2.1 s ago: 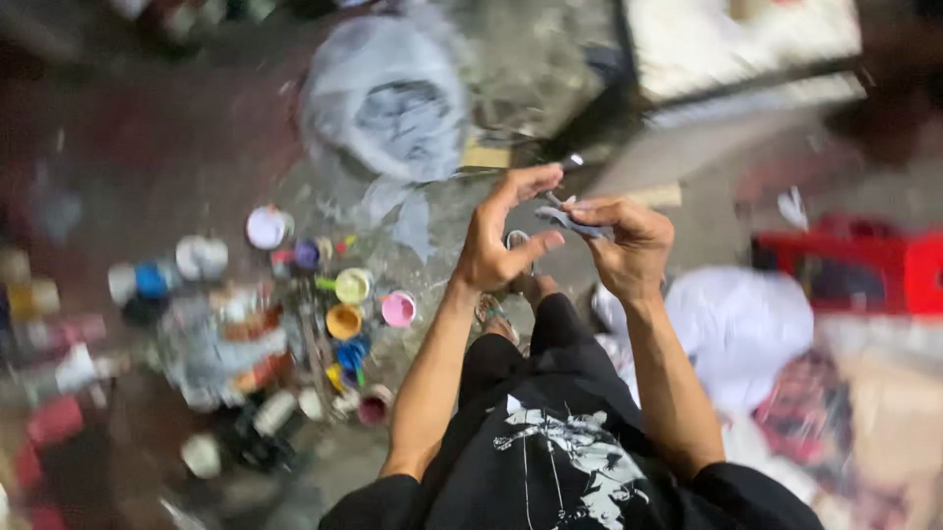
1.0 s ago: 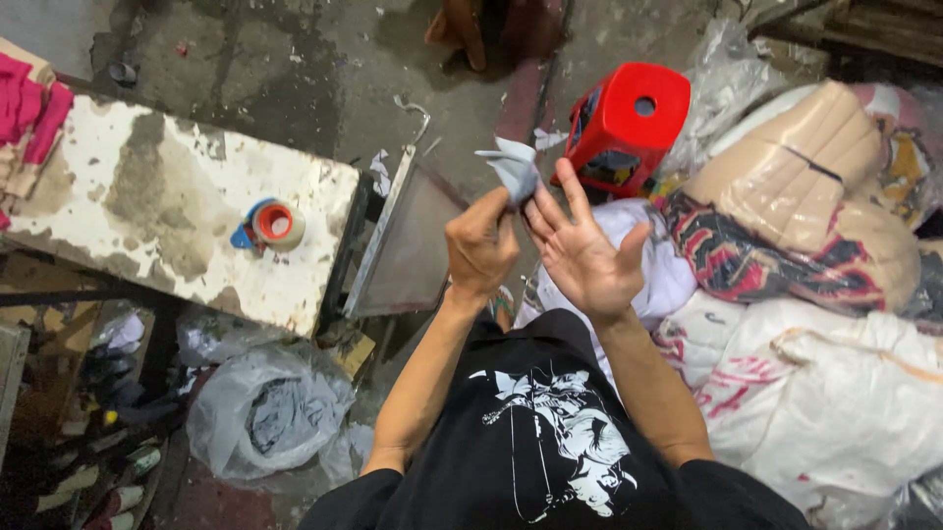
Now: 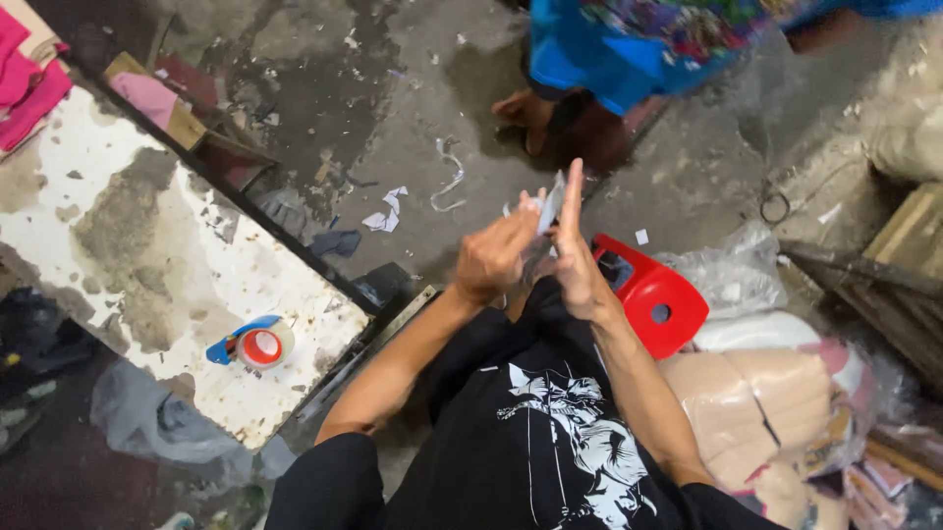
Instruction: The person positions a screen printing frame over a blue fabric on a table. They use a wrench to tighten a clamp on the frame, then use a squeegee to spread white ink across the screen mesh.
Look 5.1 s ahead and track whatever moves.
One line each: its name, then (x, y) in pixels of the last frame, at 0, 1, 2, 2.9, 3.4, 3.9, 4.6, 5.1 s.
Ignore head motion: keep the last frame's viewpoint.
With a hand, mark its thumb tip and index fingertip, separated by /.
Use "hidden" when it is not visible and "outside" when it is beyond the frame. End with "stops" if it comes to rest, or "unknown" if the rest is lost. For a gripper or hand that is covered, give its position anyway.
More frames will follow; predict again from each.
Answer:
small gray rag: (548, 206) outside outside outside outside outside outside outside
left hand: (524, 225)/(544, 213) outside outside outside outside outside outside outside
right hand: (563, 275)/(579, 163) outside outside outside outside outside outside outside

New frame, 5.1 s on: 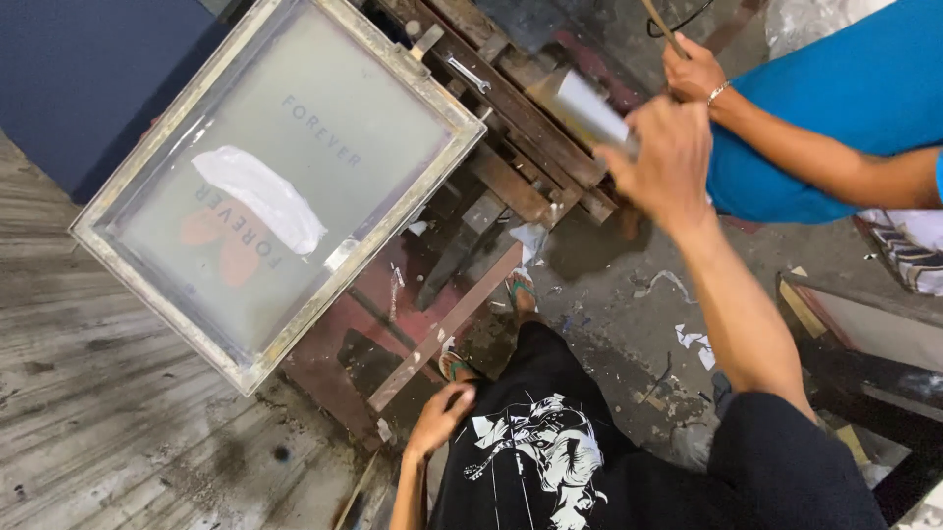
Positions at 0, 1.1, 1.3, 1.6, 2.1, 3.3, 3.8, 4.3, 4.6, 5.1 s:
small gray rag: (528, 240) (528, 240) (533, 231) (509, 274) (343, 411) (313, 429) (334, 475) outside outside (510, 292)
aluminum squeegee with yellow blade: (597, 118) (336, 397) (358, 356) (361, 321) (299, 387) (273, 404) (203, 383) (142, 462) outside (217, 498)
left hand: (471, 391)/(475, 389) (332, 478)/(324, 446) (356, 441)/(330, 405) (353, 409)/(301, 382) (316, 456)/(270, 450) (287, 473)/(282, 454) (218, 461)/(237, 448) (228, 515)/(245, 504) outside outside
right hand: (591, 148)/(636, 133) (554, 225)/(576, 231) (528, 231)/(546, 236) (521, 272)/(532, 263) (360, 418)/(339, 409) (342, 445)/(316, 418) (364, 439)/(330, 444) outside outside (517, 287)/(520, 284)

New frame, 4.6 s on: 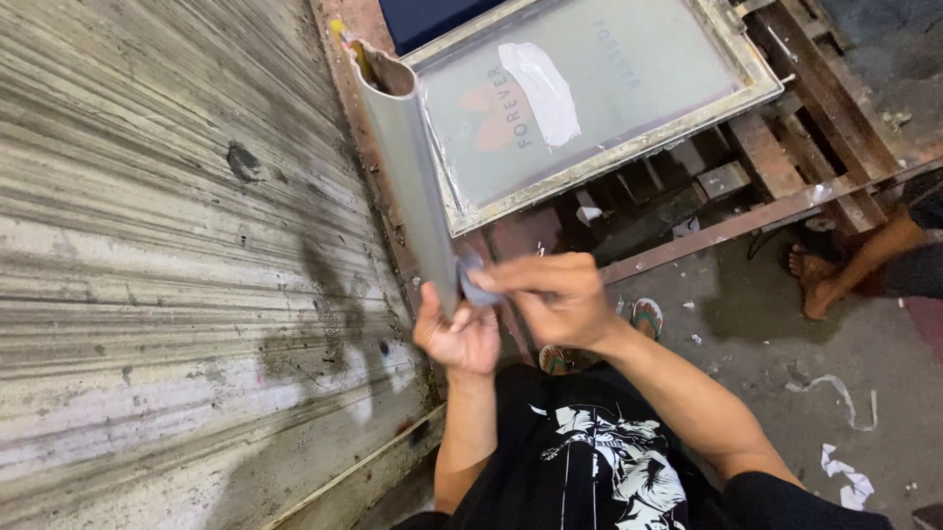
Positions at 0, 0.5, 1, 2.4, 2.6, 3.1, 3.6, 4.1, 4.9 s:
small gray rag: (476, 280) (736, 247) (768, 161) hidden hidden hidden hidden hidden hidden
aluminum squeegee with yellow blade: (405, 177) (399, 295) (345, 236) (484, 191) (493, 171) (493, 171) (499, 165) (502, 172) (511, 176)
screen printing frame with white ink and FOREVER design: (582, 81) (582, 81) (582, 81) (567, 101) (573, 99) (569, 96) (568, 97) (567, 95) (564, 108)
left hand: (428, 289)/(440, 252) (376, 353)/(361, 333) (297, 267)/(290, 251) (411, 36)/(419, 40) (415, 38)/(422, 46) (420, 33)/(421, 37) (420, 36)/(414, 43) (416, 33)/(410, 40) (424, 41)/(424, 43)
right hand: (508, 285)/(486, 287) (742, 247)/(750, 242) (778, 175)/(785, 184) (461, 171)/(475, 214) (478, 144)/(491, 188) (471, 159)/(486, 178) (478, 145)/(490, 181) (479, 151)/(495, 192) (496, 155)/(509, 192)

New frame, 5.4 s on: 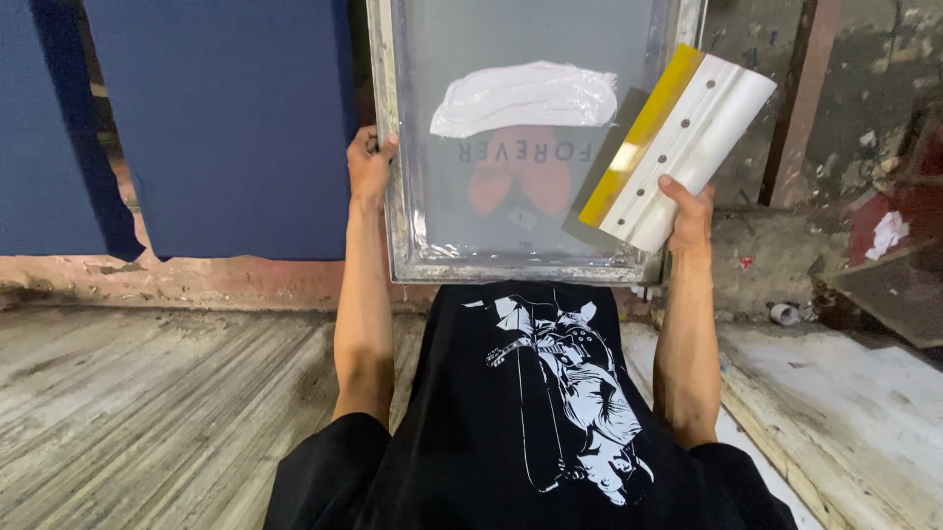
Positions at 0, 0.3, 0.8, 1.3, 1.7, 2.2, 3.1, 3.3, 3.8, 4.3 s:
aluminum squeegee with yellow blade: (678, 149) (675, 148) (697, 148) outside outside hidden hidden hidden hidden hidden
screen printing frame with white ink and FOREVER design: (533, 77) (532, 78) (531, 74) (527, 65) (543, 52) (533, 42) (533, 81) stops
left hand: (393, 135)/(388, 129) (397, 133)/(391, 120) (396, 137)/(382, 112) (391, 111)/(371, 100) (399, 93)/(375, 87) (400, 105)/(383, 106) (398, 115)/(391, 114) (398, 116)/(394, 111) stops
right hand: (647, 164)/(679, 161) (650, 169)/(681, 169) (677, 166)/(697, 163) outside outside unknown

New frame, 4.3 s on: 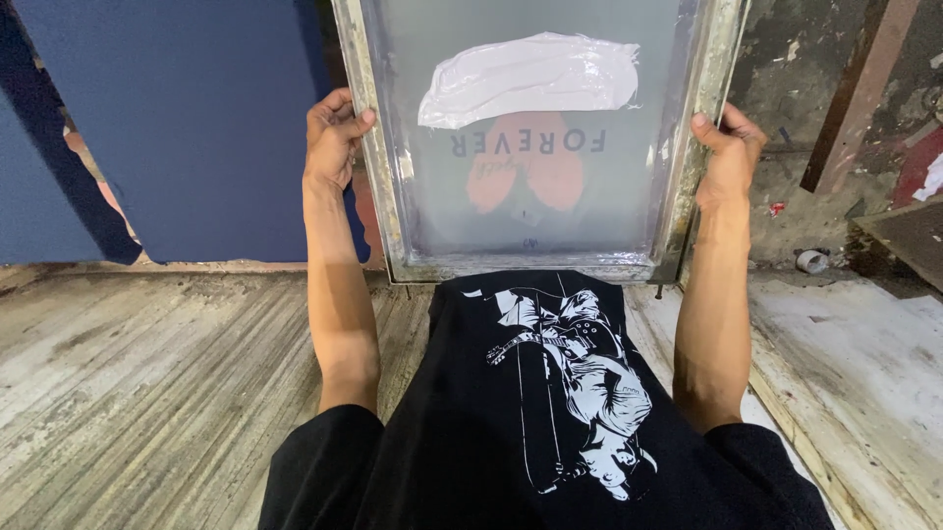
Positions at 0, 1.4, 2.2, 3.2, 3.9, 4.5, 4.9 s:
screen printing frame with white ink and FOREVER design: (536, 62) (538, 55) (536, 50) (536, 64) (535, 39) stops
left hand: (378, 109)/(370, 101) (381, 110)/(371, 95) (382, 114)/(371, 98) (378, 115)/(372, 102) (376, 97)/(330, 31) outside outside
right hand: (696, 115)/(725, 102) (694, 107)/(707, 102) (695, 109)/(710, 97) (698, 111)/(708, 103) (692, 110)/(721, 76) outside outside

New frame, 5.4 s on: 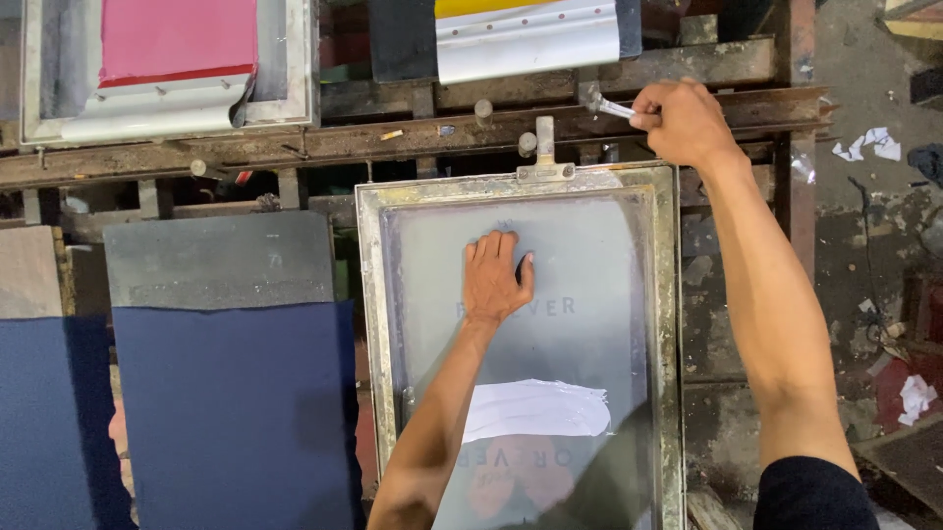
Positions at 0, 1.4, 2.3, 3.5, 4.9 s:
small silver wrench: (622, 110) (521, 192) (534, 134) (597, 176) (493, 201)
left hand: (528, 257)/(515, 246) (495, 257)/(484, 234) (519, 248)/(500, 234) (521, 245)/(505, 238) (488, 249)/(459, 234)
right hand: (649, 128)/(632, 127) (514, 205)/(497, 214) (563, 164)/(548, 158) (593, 196)/(578, 205) (483, 206)/(467, 226)

